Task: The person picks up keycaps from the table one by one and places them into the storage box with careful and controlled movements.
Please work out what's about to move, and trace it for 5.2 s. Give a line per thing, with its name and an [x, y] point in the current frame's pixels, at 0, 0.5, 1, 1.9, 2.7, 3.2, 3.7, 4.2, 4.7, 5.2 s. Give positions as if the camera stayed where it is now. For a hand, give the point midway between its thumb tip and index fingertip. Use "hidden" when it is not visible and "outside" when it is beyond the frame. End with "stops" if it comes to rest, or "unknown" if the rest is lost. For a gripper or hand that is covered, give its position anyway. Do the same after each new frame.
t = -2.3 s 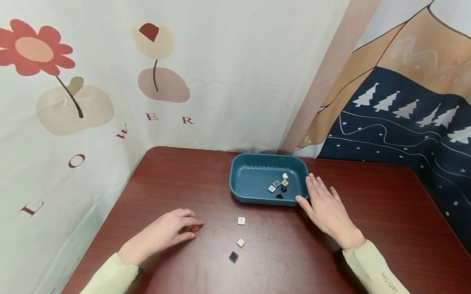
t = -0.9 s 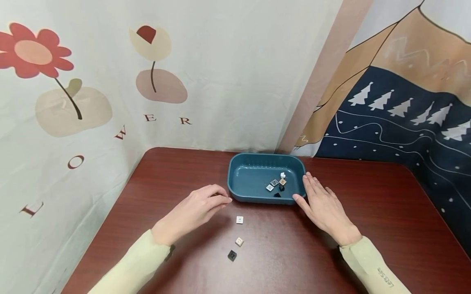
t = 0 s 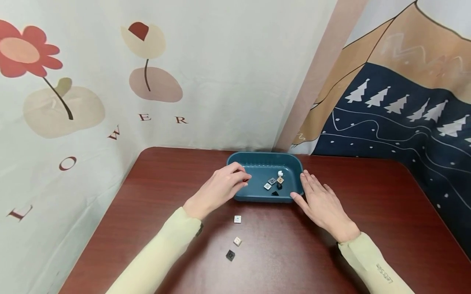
left hand: [243, 184] [246, 182] [247, 180] [241, 185] [233, 219] [234, 228] [234, 228] [226, 227] [223, 228] [228, 224]

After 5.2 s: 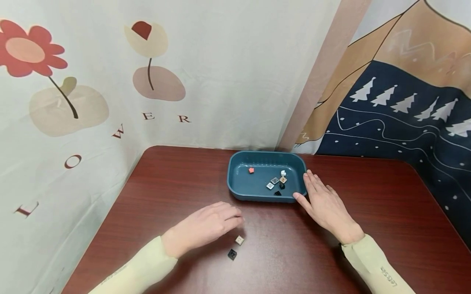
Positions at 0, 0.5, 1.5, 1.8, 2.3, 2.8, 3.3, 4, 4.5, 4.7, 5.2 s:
left hand: [229, 224] [241, 213] [249, 180] [248, 180] [246, 180] [246, 184] [245, 197] [242, 236] [234, 244] [233, 241] [233, 233]

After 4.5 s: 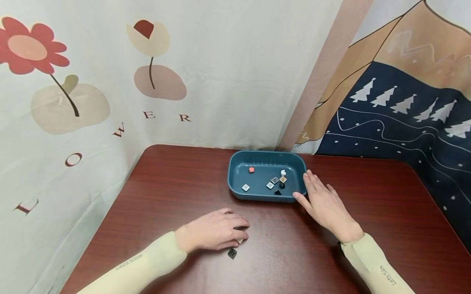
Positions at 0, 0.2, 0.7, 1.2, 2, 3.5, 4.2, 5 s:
beige keycap: [241, 241] [240, 242] hidden hidden hidden hidden hidden [253, 180]
left hand: [234, 243] [233, 240] [233, 232] [231, 226] [220, 197] [246, 173] stops

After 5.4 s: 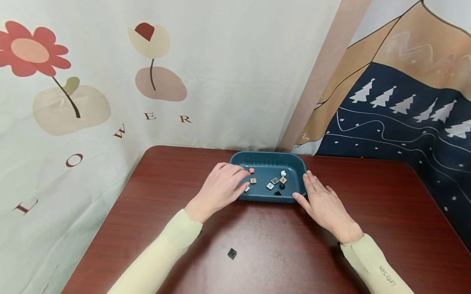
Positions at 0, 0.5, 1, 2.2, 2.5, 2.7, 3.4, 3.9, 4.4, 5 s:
left hand: [242, 180] [233, 192] [236, 212] [237, 258] [233, 258] [229, 253] [228, 247] [234, 231] [242, 208] unknown

